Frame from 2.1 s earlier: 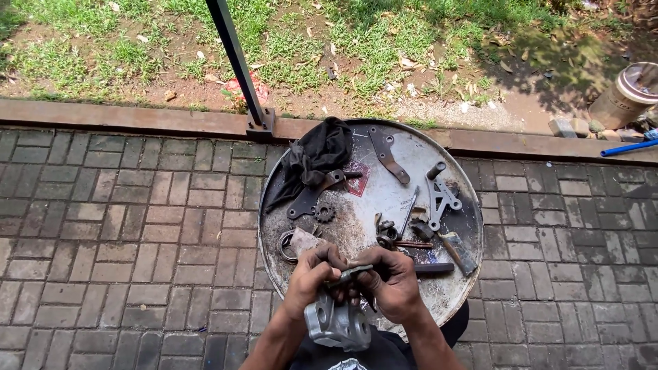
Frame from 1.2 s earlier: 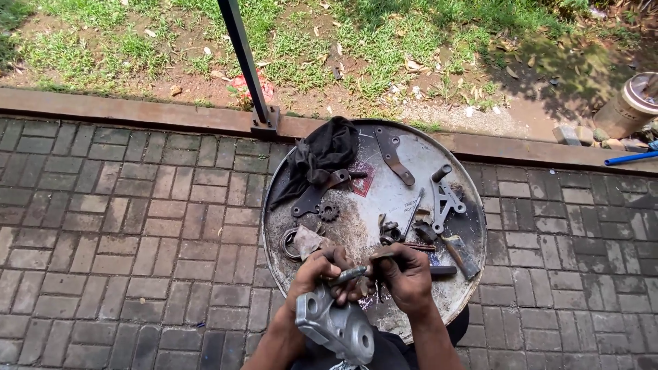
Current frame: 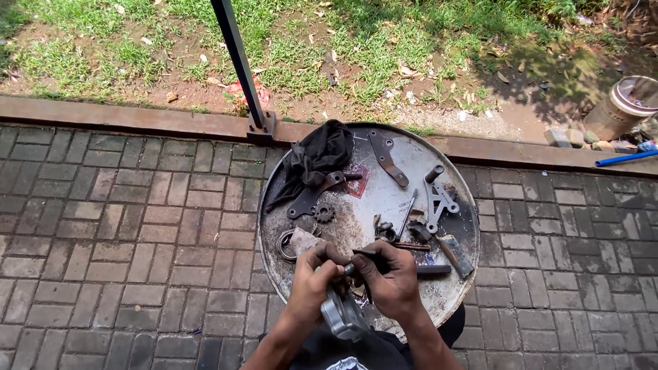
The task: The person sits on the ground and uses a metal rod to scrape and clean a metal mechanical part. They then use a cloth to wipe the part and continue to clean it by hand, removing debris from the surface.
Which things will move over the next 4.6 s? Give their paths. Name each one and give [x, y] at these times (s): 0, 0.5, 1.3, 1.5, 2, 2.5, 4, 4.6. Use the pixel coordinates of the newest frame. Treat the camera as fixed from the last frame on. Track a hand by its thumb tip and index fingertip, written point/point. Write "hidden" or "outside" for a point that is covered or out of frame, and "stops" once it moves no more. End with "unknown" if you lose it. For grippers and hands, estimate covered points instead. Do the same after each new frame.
silver metal bracket with threaded stud: [342, 310] [339, 317] [322, 313] [321, 313] [327, 317] [324, 315] [340, 330] [336, 325]
dark sandpaper strip: [367, 256] [365, 263] [362, 293] stops
small tan sandpaper piece: [417, 216] [417, 216] [417, 216] [417, 216] [421, 219] [416, 240] [360, 290] [357, 295]
crumpled dark gray scrap: [419, 231] [419, 231] [426, 238] [411, 244] [405, 237] stops
left hand: [339, 266]/[344, 267] [342, 274]/[340, 277] [325, 282]/[326, 283] [326, 282]/[325, 283] [334, 287]/[335, 287] [330, 287]/[332, 284] [349, 299]/[347, 298] [341, 305]/[331, 305]
right hand: [353, 261]/[355, 264] [353, 267]/[358, 273] [418, 240]/[425, 242] [418, 247]/[417, 248] [420, 226]/[428, 208] [426, 246]/[421, 236] [362, 299]/[360, 278] [356, 305]/[352, 282]

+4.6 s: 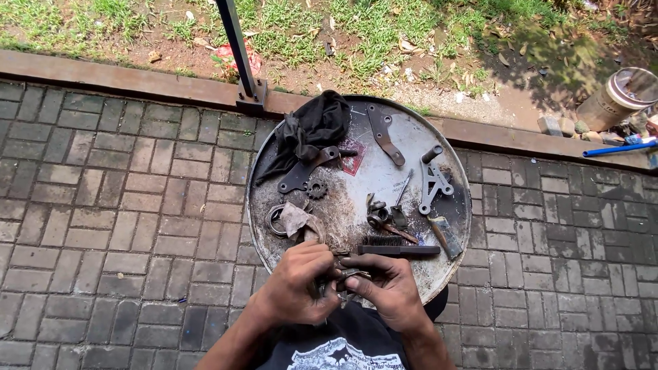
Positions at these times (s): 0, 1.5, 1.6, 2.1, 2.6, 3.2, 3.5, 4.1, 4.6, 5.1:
silver metal bracket with threaded stud: [327, 303] [322, 286] [321, 285] [330, 280] [320, 287] [326, 319] [324, 328] [335, 333] [358, 344] [385, 341]
small tan sandpaper piece: [352, 275] [342, 265] [344, 258] [351, 260] [379, 262] [348, 282] [340, 282] [346, 273] [357, 273] [371, 271]
left hand: [333, 284]/[323, 283] [335, 267]/[318, 274] [334, 268]/[321, 275] [340, 273]/[335, 273] [329, 283]/[328, 283] [327, 285]/[332, 275] [324, 288]/[330, 287] [330, 293]/[335, 289] [348, 300]/[347, 296] [371, 297]/[369, 297]
right hand: [347, 284]/[344, 260] [346, 265]/[341, 258] [343, 259]/[339, 255] [349, 250]/[346, 246] [383, 248]/[372, 238] [348, 289]/[350, 278] [339, 282]/[342, 274] [347, 275]/[349, 266] [354, 283]/[354, 270] [372, 278]/[374, 267]

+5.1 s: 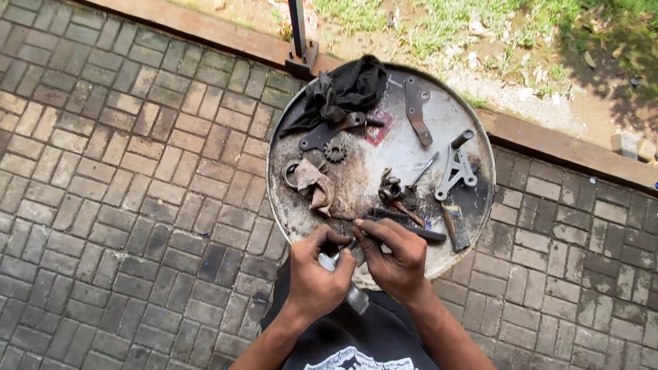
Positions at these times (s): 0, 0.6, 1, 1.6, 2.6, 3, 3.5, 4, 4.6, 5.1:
silver metal bracket with threaded stud: [352, 291] [310, 247] [270, 222] [286, 224] [296, 215] [299, 212] [299, 228] [312, 235] stops
small tan sandpaper piece: [356, 227] [335, 199] [330, 182] [325, 174] [331, 181] [329, 182] [362, 173] [340, 184] [346, 185] [350, 186]
left hand: [349, 250]/[347, 249] [314, 201]/[317, 205] [277, 185]/[281, 181] [294, 191]/[298, 192] [306, 201]/[317, 204] [306, 200]/[325, 195] [308, 201]/[313, 205] [310, 197]/[312, 197] [309, 200]/[312, 197] [307, 201]/[306, 197]
right hand: [355, 233]/[359, 224] [331, 209]/[333, 195] [324, 184]/[331, 175] [316, 173]/[323, 175] [334, 181]/[332, 174] [327, 182]/[330, 177] [352, 177]/[356, 172] [331, 186]/[334, 184] [339, 185]/[340, 185] [343, 189]/[348, 188]

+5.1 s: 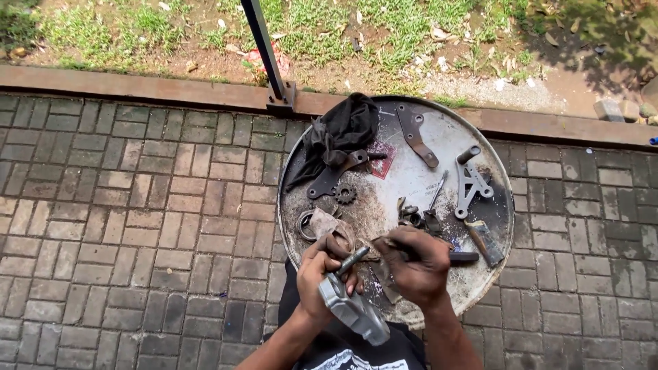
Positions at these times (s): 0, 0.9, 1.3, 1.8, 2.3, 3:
silver metal bracket with threaded stud: [352, 306] [360, 311] [370, 322] [377, 324] [373, 325] [370, 312]
small tan sandpaper piece: [383, 243] [371, 254] [375, 259] [384, 263] [406, 258] [400, 265]
left hand: [339, 264]/[338, 260] [343, 274]/[344, 277] [348, 284]/[353, 291] [357, 283]/[359, 289] [354, 294]/[355, 287] [373, 312]/[359, 315]
right hand: [378, 247]/[382, 244] [363, 259]/[370, 250] [371, 263]/[375, 254] [380, 267]/[381, 257] [401, 261]/[406, 254] [393, 269]/[394, 261]

